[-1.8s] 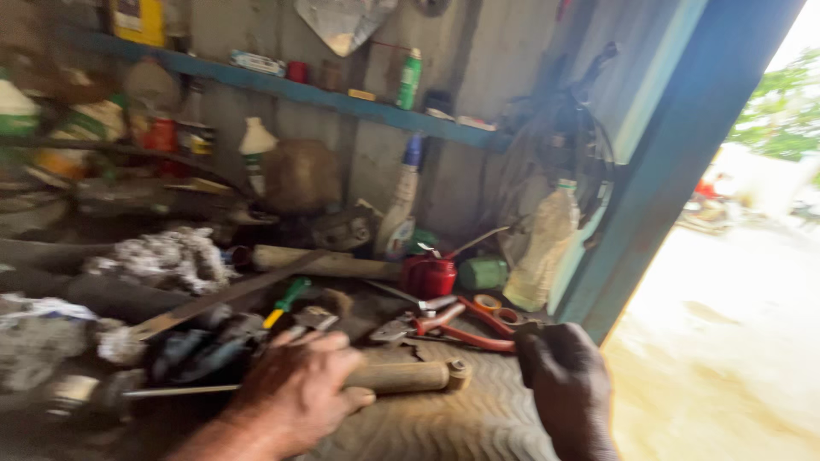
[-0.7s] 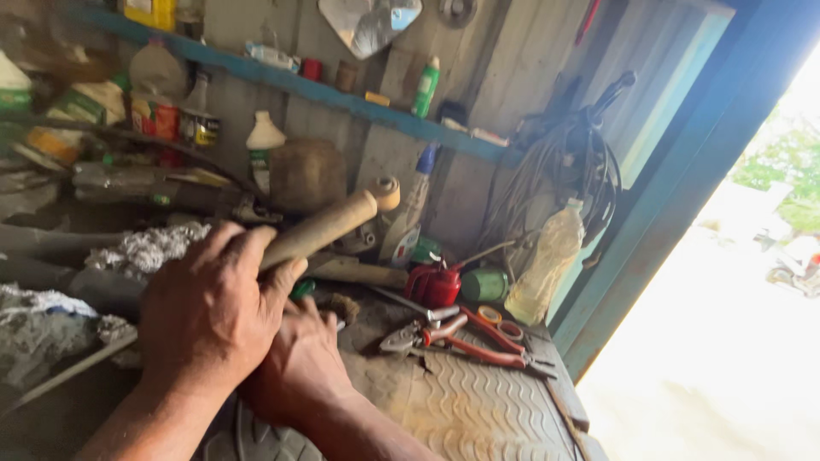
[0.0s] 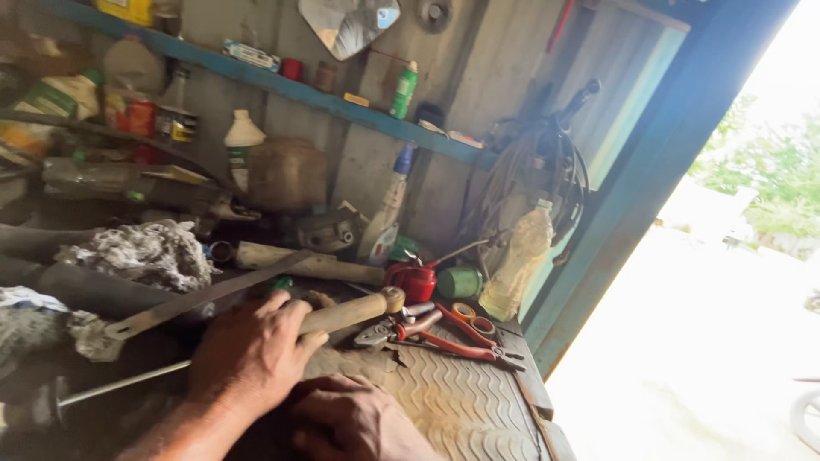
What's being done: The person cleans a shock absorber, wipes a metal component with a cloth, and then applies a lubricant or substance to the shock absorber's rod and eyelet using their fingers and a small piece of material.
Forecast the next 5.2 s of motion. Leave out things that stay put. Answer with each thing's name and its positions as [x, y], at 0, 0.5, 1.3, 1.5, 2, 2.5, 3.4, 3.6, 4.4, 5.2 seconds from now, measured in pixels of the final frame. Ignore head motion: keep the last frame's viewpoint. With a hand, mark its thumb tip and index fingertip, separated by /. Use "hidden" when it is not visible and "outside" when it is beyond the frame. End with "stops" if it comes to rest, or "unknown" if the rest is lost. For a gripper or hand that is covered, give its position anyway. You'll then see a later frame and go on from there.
shock absorber with steel rod: [327, 319] [325, 322] [328, 332] [332, 336] [334, 336] [340, 330] [330, 335] [329, 333] [326, 326] [308, 283]
dark oily cloth: [282, 429] [442, 443] [474, 425] [482, 383] [426, 453] [617, 389] [462, 381] [479, 401] [344, 413] [299, 365]
left hand: [324, 336]/[306, 312] [321, 340]/[299, 323] [326, 349]/[305, 332] [330, 353]/[308, 333] [333, 353]/[313, 330] [338, 346]/[323, 312] [328, 352]/[308, 335] [327, 351]/[306, 331] [327, 341]/[311, 314] [312, 300]/[287, 287]
right hand: [304, 428]/[297, 406] [440, 430]/[421, 403] [484, 423]/[481, 421] [472, 386]/[480, 382] [467, 455]/[438, 451] [639, 386]/[620, 375] [471, 377]/[461, 359] [473, 394]/[492, 397] [396, 439]/[368, 413] [314, 389]/[300, 353]

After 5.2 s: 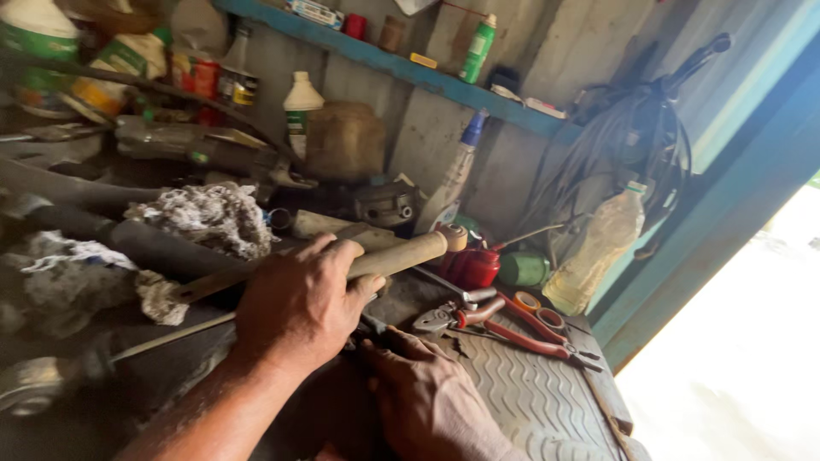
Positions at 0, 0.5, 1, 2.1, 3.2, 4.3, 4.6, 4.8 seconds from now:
shock absorber with steel rod: [377, 264] [360, 266] [374, 267] [467, 451] outside outside outside outside
dark oily cloth: [363, 352] [388, 309] [287, 419] [615, 299] [374, 298] stops
small piece of brown sandpaper: hidden hidden hidden hidden [591, 393] [533, 431] [511, 438] [504, 434]
cutting pliers with reddish handles: [459, 315] [496, 316] stops
left hand: [381, 282]/[353, 266] [374, 281]/[347, 265] [376, 276]/[348, 260] [442, 442]/[428, 392] outside/[440, 408] outside/[499, 416] [511, 428]/[496, 435] [513, 416]/[506, 421]
right hand: [379, 380]/[364, 339] [400, 316]/[407, 295] [310, 434]/[293, 413] [635, 294]/[611, 290] [566, 419]/[596, 386] [535, 429]/[538, 406] [537, 434]/[516, 401] [532, 445]/[507, 397]

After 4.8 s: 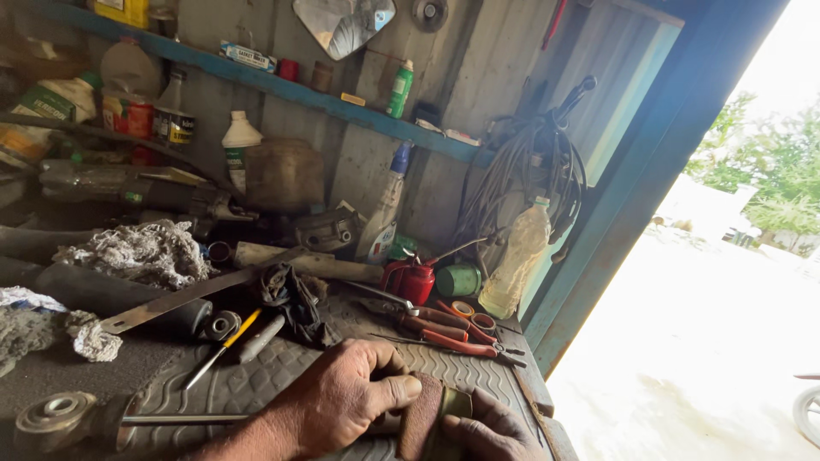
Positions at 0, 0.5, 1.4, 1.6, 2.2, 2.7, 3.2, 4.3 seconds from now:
shock absorber with steel rod: [237, 420] [237, 420] [237, 420] [237, 420] [237, 420] [385, 412] [406, 408] [366, 390]
small piece of brown sandpaper: [427, 412] [422, 411] [437, 410] [435, 411] [437, 389] [522, 374] [506, 375] [451, 369]
left hand: [419, 385]/[418, 394] [416, 376]/[410, 383] [429, 407]/[414, 403] [421, 415]/[423, 376] [430, 395]/[431, 382] [375, 434]/[369, 391] [389, 410]/[371, 403] [375, 403]/[357, 386]
right hand: [453, 419]/[434, 382] [447, 422]/[435, 388] [440, 418]/[456, 370] [452, 414]/[465, 375] [451, 420]/[439, 406] [529, 389]/[531, 393] [506, 397]/[510, 375] [448, 390]/[438, 359]

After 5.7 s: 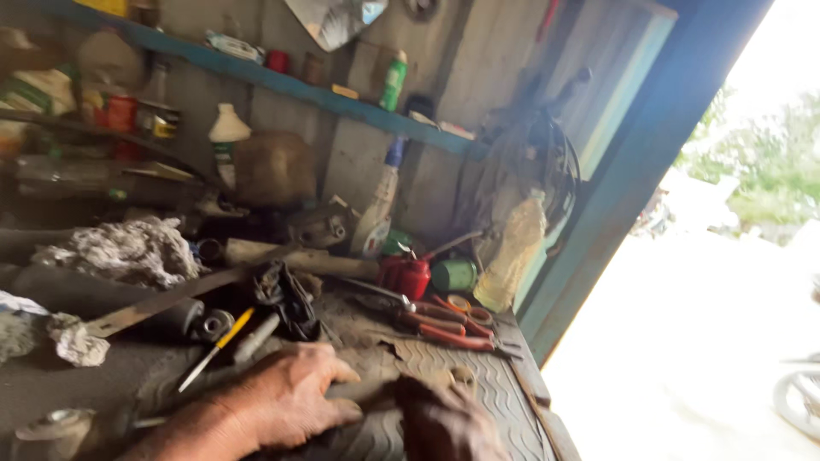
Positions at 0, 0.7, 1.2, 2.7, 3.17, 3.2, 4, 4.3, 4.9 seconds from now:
shock absorber with steel rod: [365, 394] [339, 388] [340, 386] [387, 377] [401, 380] [402, 378] [390, 379] [395, 377] [389, 376]
small piece of brown sandpaper: [407, 391] [444, 374] [434, 370] [514, 347] [501, 346] [500, 345] hidden hidden hidden
left hand: [355, 417]/[354, 376] [314, 426]/[319, 384] [316, 421]/[318, 388] [372, 405]/[367, 359] [395, 394]/[379, 367] [395, 393]/[381, 365] [385, 387]/[377, 367] [379, 382]/[377, 368] [381, 394]/[360, 382]
right hand: [423, 410]/[412, 390] [428, 386]/[421, 364] [405, 392]/[399, 369] [502, 351]/[499, 339] [497, 356]/[494, 340] [498, 356]/[496, 342] [427, 391]/[410, 365] [418, 396]/[398, 378] [446, 378]/[439, 354]

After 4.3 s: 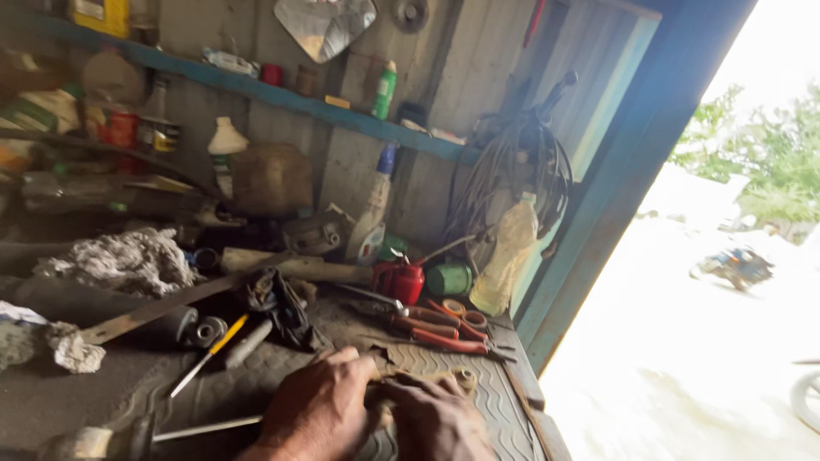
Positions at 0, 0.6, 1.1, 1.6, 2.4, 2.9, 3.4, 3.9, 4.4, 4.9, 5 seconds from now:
shock absorber with steel rod: [378, 391] [372, 390] [381, 389] [364, 388] [365, 393] [363, 388] [361, 390] [351, 391] [296, 399] stops
left hand: [362, 397]/[360, 382] [365, 409]/[344, 397] [364, 384]/[344, 381] [354, 366]/[340, 373] [365, 372]/[339, 386] [369, 400]/[349, 370] [361, 408]/[348, 379] [346, 414]/[353, 373] [291, 296]/[296, 309] stops
right hand: [402, 409]/[381, 392] [431, 390]/[424, 365] [429, 397]/[417, 358] [374, 427]/[353, 385] [399, 422]/[386, 379] [413, 425]/[401, 388] [431, 396]/[423, 367] [387, 419]/[371, 380] [361, 423]/[341, 386] [332, 450]/[298, 411] [349, 433]/[323, 389]

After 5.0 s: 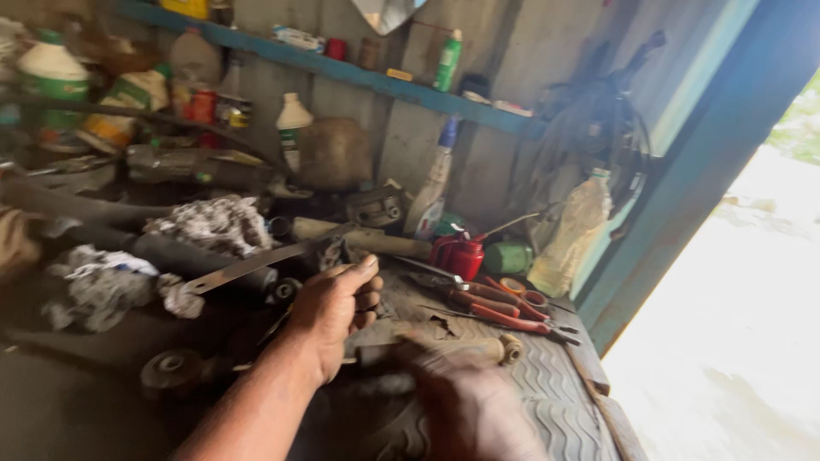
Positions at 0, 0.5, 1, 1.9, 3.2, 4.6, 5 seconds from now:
shock absorber with steel rod: [372, 356] [372, 356] [372, 356] [429, 360] [559, 169] [407, 170] [387, 203]
left hand: [371, 260]/[374, 272] [377, 266]/[377, 278] [375, 267]/[376, 279] [448, 381]/[422, 349] [565, 194]/[550, 158] [403, 174]/[425, 203] [354, 186]/[403, 219]
right hand: [427, 396]/[403, 352] [465, 376]/[435, 345] [467, 385]/[436, 332] [490, 350]/[486, 337] [494, 337]/[485, 323] [406, 378]/[415, 314] [442, 374]/[432, 339]

